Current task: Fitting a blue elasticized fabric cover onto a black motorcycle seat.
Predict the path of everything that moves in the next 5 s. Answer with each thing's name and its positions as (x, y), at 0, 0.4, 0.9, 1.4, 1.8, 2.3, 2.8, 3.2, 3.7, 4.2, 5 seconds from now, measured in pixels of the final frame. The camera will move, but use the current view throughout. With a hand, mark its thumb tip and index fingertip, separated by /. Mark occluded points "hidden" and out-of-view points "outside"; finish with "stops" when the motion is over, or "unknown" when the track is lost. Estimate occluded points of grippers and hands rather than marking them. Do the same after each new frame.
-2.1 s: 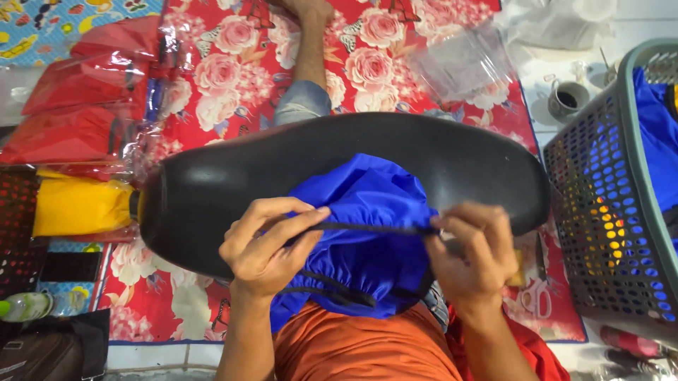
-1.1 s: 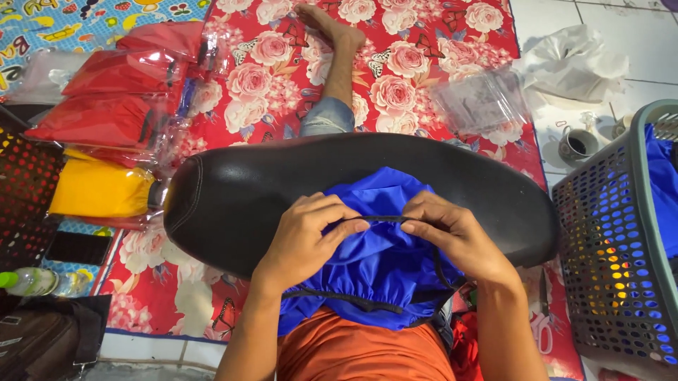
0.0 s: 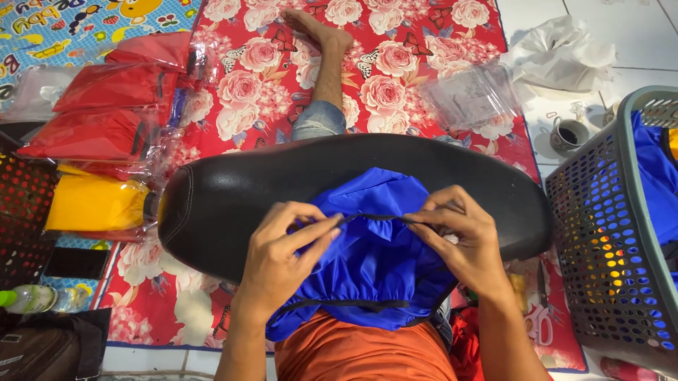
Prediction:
blue elasticized seat cover: (369, 252) (368, 251) (366, 249) (368, 229) (370, 246) (386, 238) (387, 235) (387, 229) (391, 230) (387, 239) (391, 232)
left hand: (334, 229)/(338, 222) (291, 226)/(315, 228) (300, 232)/(306, 232) (374, 244)/(376, 233) (362, 238)/(359, 233) (337, 219)/(337, 225) (335, 223)/(335, 229) (345, 220)/(345, 226) (345, 225)/(345, 229) (332, 218)/(333, 231) (331, 232)/(340, 231)
right hand: (412, 226)/(409, 215) (428, 235)/(425, 244) (431, 234)/(436, 234) (392, 252)/(393, 242) (423, 260)/(421, 252) (475, 184)/(478, 190) (444, 223)/(434, 219) (410, 218)/(410, 203) (453, 223)/(415, 227) (436, 207)/(432, 244) (441, 233)/(447, 239)

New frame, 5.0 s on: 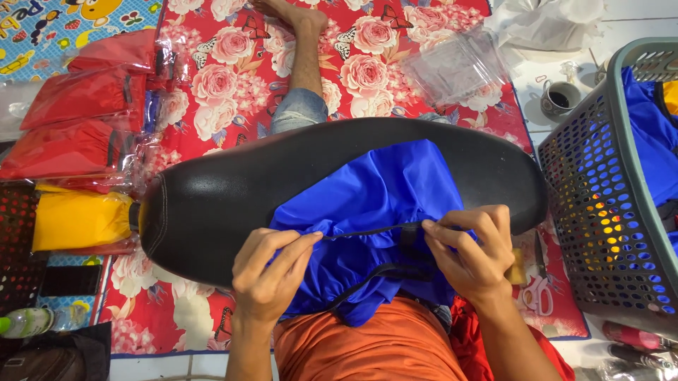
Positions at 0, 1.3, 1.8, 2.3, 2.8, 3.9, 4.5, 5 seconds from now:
blue elasticized seat cover: (371, 228) (369, 220) (356, 219) (363, 225) (361, 225) (358, 225) (355, 221) (359, 217)
left hand: (308, 233)/(316, 233) (339, 262)/(337, 254) (343, 232)/(343, 243) (305, 229)/(314, 239) (312, 228)/(322, 237) (335, 219)/(330, 227) (334, 236)/(340, 223) (358, 254)/(343, 249)
right hand: (425, 223)/(430, 229) (389, 236)/(391, 237) (402, 237)/(401, 235) (467, 217)/(468, 233) (472, 220)/(466, 229) (425, 213)/(426, 230) (429, 229)/(436, 232) (435, 229)/(446, 243)

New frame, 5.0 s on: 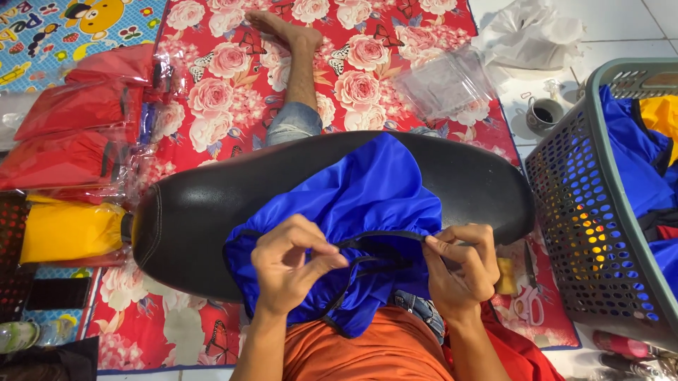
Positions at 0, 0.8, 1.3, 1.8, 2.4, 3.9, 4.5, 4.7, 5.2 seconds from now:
blue elasticized seat cover: (350, 224) (357, 218) (358, 237) (355, 236) (350, 235) (345, 212) (350, 206) (350, 203) (341, 218)
left hand: (348, 259)/(334, 254) (367, 237)/(374, 228) (337, 238)/(336, 243) (299, 236)/(300, 238) (333, 222)/(334, 235) (364, 237)/(376, 228) (387, 222)/(394, 221) (394, 226)/(395, 232) (392, 268)/(386, 270)
right hand: (423, 236)/(433, 250) (425, 245)/(432, 253) (473, 224)/(479, 231) (496, 226)/(496, 244) (419, 239)/(417, 242) (408, 244)/(427, 267) (415, 229)/(417, 251) (410, 229)/(414, 252) (403, 247)/(421, 265)

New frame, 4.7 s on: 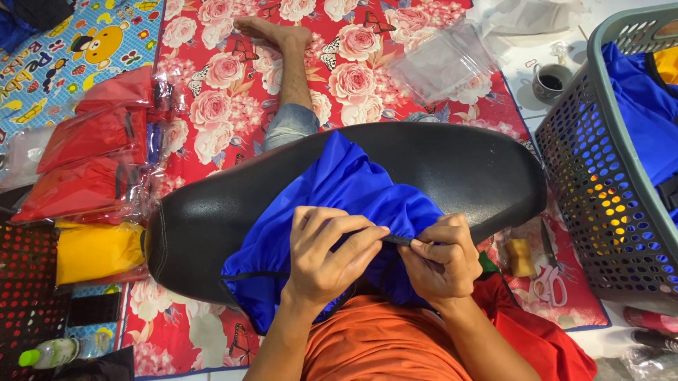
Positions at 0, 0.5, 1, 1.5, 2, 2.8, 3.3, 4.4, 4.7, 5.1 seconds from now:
blue elasticized seat cover: (339, 203) (337, 218) (323, 222) (318, 223) (322, 224) (322, 223) (324, 224) (320, 225) (311, 229) (303, 244)
pink-handled scissors: (550, 271) (550, 271) (550, 271) (550, 271) (550, 271) (550, 271) (550, 271) (561, 277) (581, 272) (517, 286)
left hand: (383, 223)/(384, 230) (387, 265)/(381, 267) (366, 250)/(364, 244) (374, 253)/(369, 245) (380, 249)/(372, 241) (382, 237)/(369, 227) (382, 237)/(376, 233) (364, 235)/(362, 226) (368, 235)/(366, 228) (377, 225)/(378, 212)
right hand: (406, 222)/(412, 245) (403, 241)/(421, 258) (375, 257)/(389, 227) (386, 237)/(381, 233) (387, 235)/(393, 227) (384, 243)/(383, 231) (385, 241)/(386, 230) (548, 288)/(554, 294) (598, 313)/(583, 302) (496, 320)/(511, 277)

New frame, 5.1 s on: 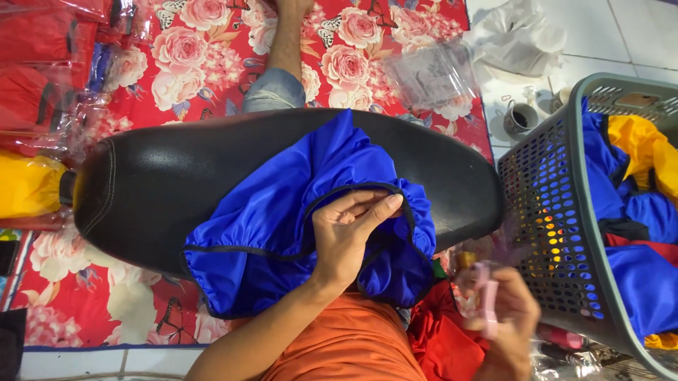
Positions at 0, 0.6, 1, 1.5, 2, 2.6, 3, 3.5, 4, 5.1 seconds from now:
blue elasticized seat cover: (307, 212) (303, 211) (301, 212) (300, 214) (300, 215) (299, 212) (315, 207) (355, 194) (371, 184) (365, 189)
pink-handled scissors: (486, 288) (434, 260) (430, 256) (429, 255) (429, 254) (507, 238) (504, 287) (481, 278) (502, 279) (502, 279)
left hand: (393, 207)/(393, 195) (394, 214)/(393, 202) (397, 216)/(398, 206) (393, 214)/(394, 205) (394, 214)/(394, 207) (387, 214)/(386, 205) (390, 234)/(382, 220) (373, 215)/(380, 207) (381, 210)/(397, 198) (374, 199)/(379, 205)
right hand: (462, 315)/(480, 279) (417, 306)/(434, 276) (413, 301)/(429, 270) (415, 295)/(427, 270) (415, 293)/(427, 271) (494, 279)/(506, 267) (501, 291)/(506, 306) (471, 295)/(482, 296) (439, 254)/(471, 248) (420, 244)/(431, 250)

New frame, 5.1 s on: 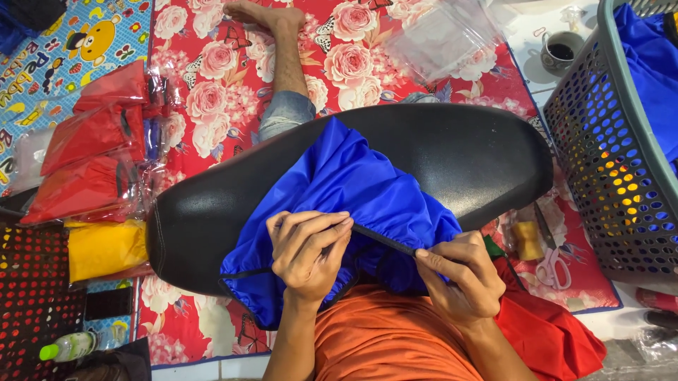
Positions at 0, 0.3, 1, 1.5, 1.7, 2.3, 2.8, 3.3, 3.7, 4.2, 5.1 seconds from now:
blue elasticized seat cover: (339, 212) (341, 210) (339, 215) (335, 225) (335, 231) (334, 232) (334, 231) (339, 225) (320, 244) (305, 252) (294, 224)
left hand: (350, 219)/(351, 227) (361, 229)/(362, 231) (374, 240)/(373, 237) (345, 253)/(339, 255) (346, 260)/(343, 263) (346, 257)/(343, 250) (296, 224)/(303, 239) (286, 224)/(279, 239) (300, 243)/(303, 244) (248, 217)/(256, 234) (263, 263)/(242, 268)
right hand: (415, 252)/(423, 258) (415, 252)/(423, 255) (417, 243)/(420, 227) (430, 221)/(430, 212) (436, 218)/(431, 213) (423, 242)/(417, 214) (439, 193)/(429, 211) (438, 183)/(440, 194) (375, 209)/(382, 209) (394, 194)/(402, 212) (359, 219)/(355, 235)

